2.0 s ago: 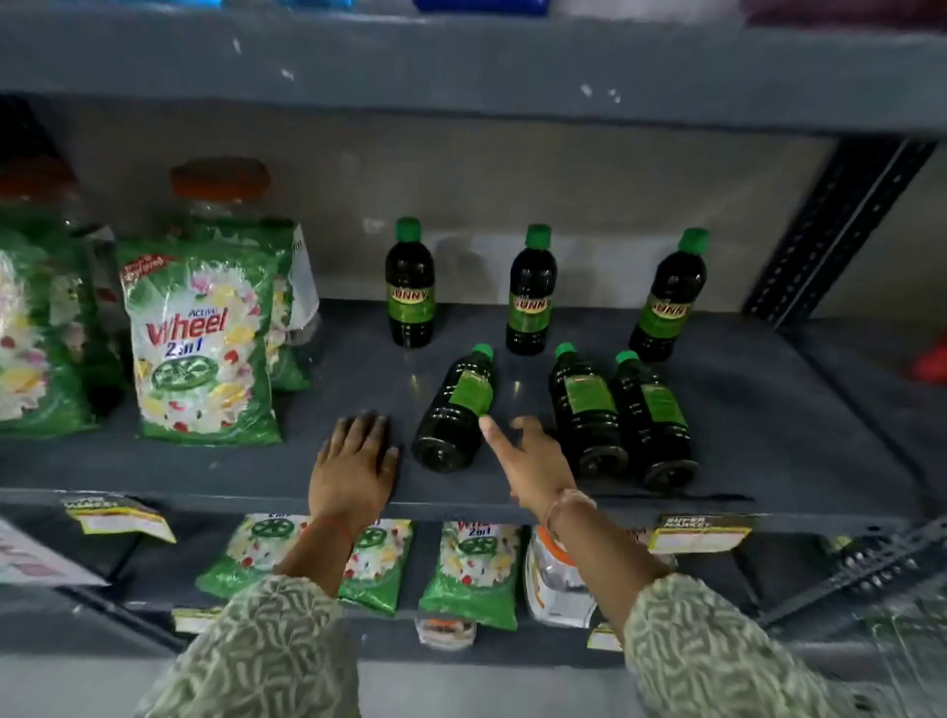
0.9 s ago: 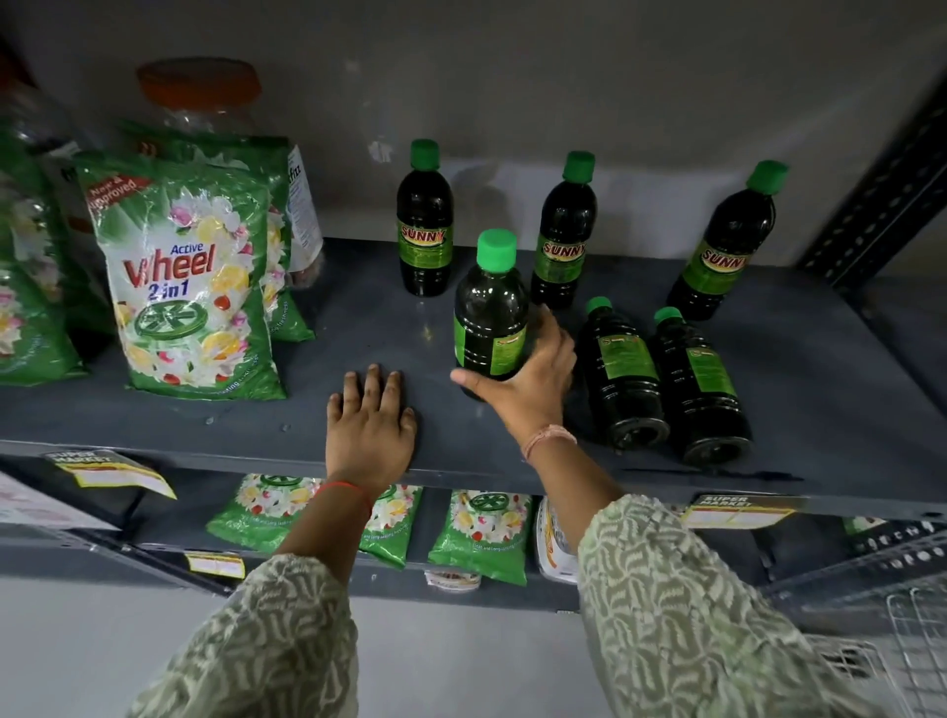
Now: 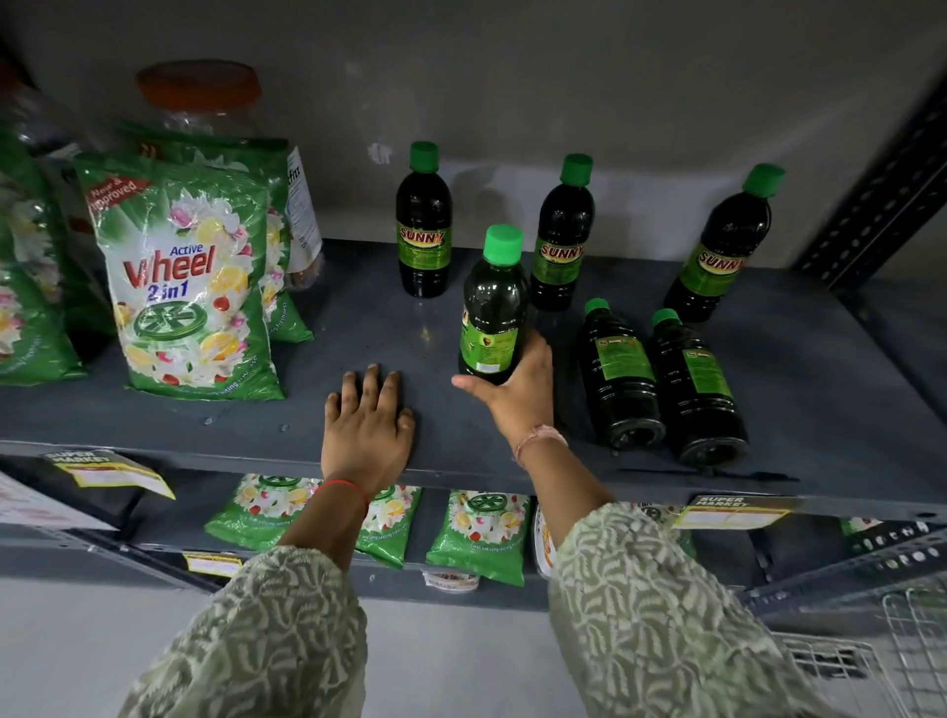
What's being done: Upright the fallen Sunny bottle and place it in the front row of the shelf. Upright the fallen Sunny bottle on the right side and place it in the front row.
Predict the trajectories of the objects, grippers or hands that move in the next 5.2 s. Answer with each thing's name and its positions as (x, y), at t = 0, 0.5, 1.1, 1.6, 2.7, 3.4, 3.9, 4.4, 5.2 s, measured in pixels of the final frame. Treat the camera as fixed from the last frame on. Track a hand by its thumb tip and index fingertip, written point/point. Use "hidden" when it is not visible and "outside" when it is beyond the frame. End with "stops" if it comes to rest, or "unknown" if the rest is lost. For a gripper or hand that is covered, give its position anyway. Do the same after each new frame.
dark Sunny bottle with green cap: (493, 308) (496, 314) (493, 313) (497, 367) (493, 375) stops
dark Sunny bottle with green cap: (618, 373) (618, 373) (618, 373) (618, 373) (607, 335) (602, 328) (596, 324) (589, 323) (598, 375)
left hand: (404, 405)/(391, 367) (403, 405)/(391, 366) (409, 401)/(395, 363) (409, 400)/(395, 363) (417, 400)/(398, 363) stops
right hand: (452, 377)/(509, 330) (487, 391)/(511, 349) (474, 384)/(505, 343) (481, 450)/(513, 402) (552, 363)/(642, 353) (545, 392)/(623, 343) (553, 394)/(623, 344) (543, 395)/(611, 351) (609, 449)/(689, 413)

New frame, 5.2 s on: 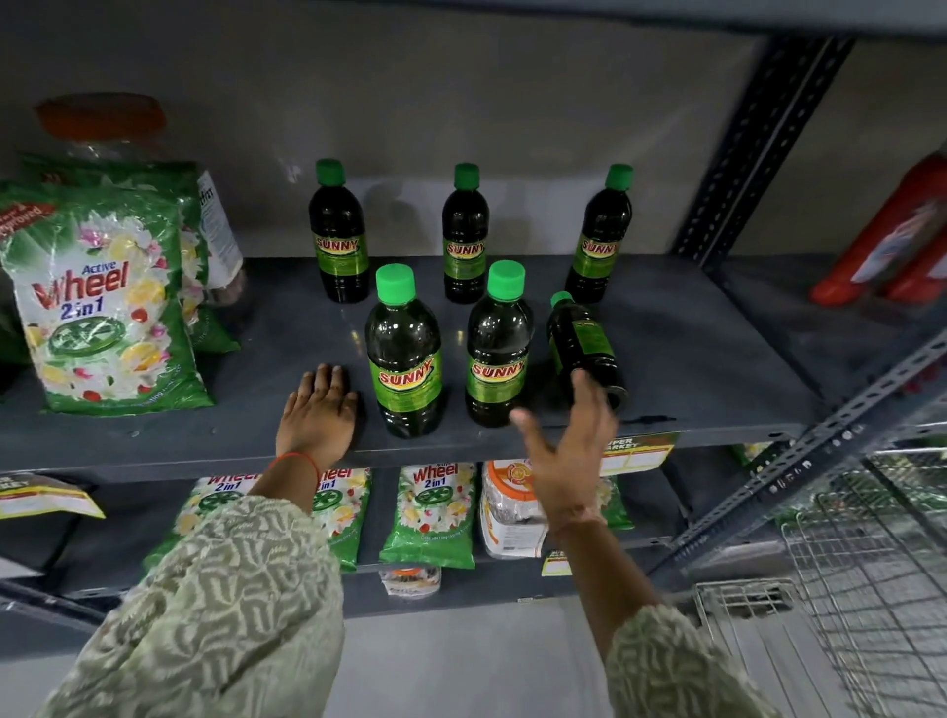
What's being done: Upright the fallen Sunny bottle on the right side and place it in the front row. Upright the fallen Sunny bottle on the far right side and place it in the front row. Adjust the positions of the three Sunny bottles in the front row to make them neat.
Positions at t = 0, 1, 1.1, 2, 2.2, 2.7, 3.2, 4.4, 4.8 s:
dark Sunny bottle with green cap: (499, 346) (499, 346) (499, 346) (499, 346) (499, 346) (499, 346) (499, 346) (515, 343) (526, 344)
dark Sunny bottle with green cap: (584, 349) (595, 316) (596, 315) (577, 319) (578, 316) (579, 316) (585, 345) (656, 342) (658, 342)
left hand: (351, 391)/(336, 361) (352, 394)/(337, 362) (353, 393)/(338, 361) (354, 393)/(339, 360) (355, 392)/(337, 360) (353, 393)/(338, 361) (351, 394)/(337, 363) (533, 408)/(497, 377) (536, 412)/(497, 376)
right hand: (511, 406)/(575, 369) (563, 367)/(610, 337) (551, 363)/(617, 329) (560, 381)/(588, 337) (529, 383)/(604, 335) (547, 380)/(584, 344) (551, 409)/(594, 375) (613, 405)/(655, 373) (613, 412)/(672, 369)

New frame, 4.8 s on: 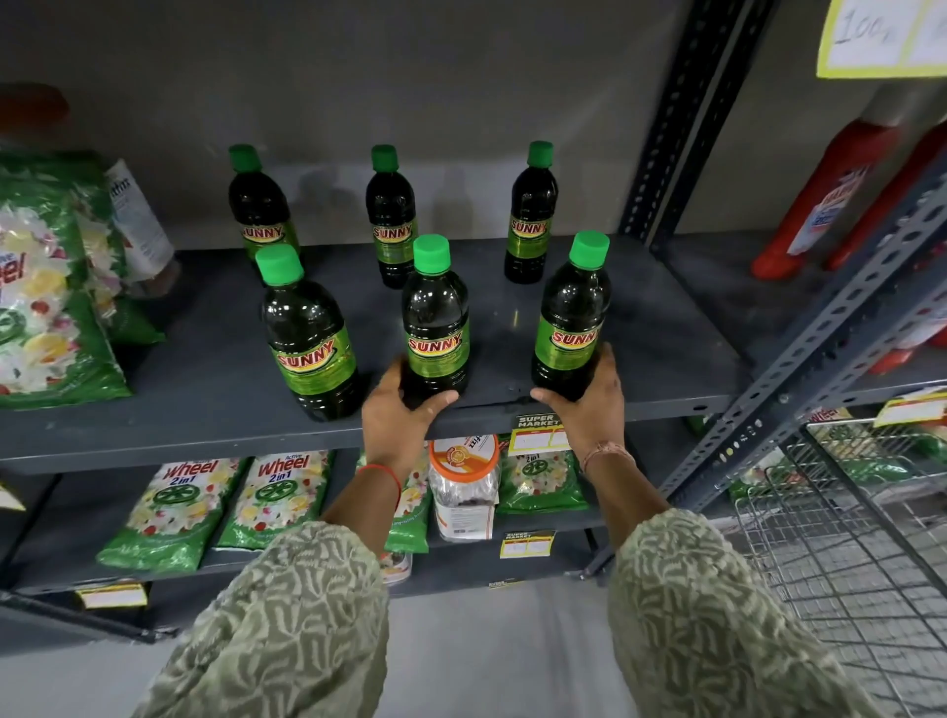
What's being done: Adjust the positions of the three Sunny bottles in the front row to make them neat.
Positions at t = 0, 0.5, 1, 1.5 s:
dark Sunny bottle with green cap: (308, 338) (310, 337) (239, 332) (234, 333)
dark Sunny bottle with green cap: (436, 324) (439, 321) (412, 322) (408, 322)
left hand: (453, 392)/(417, 358) (360, 396)/(302, 369) (294, 391)/(244, 364) (372, 424)/(312, 395)
right hand: (533, 390)/(595, 346) (424, 403)/(462, 357) (399, 398)/(443, 364) (460, 411)/(503, 382)

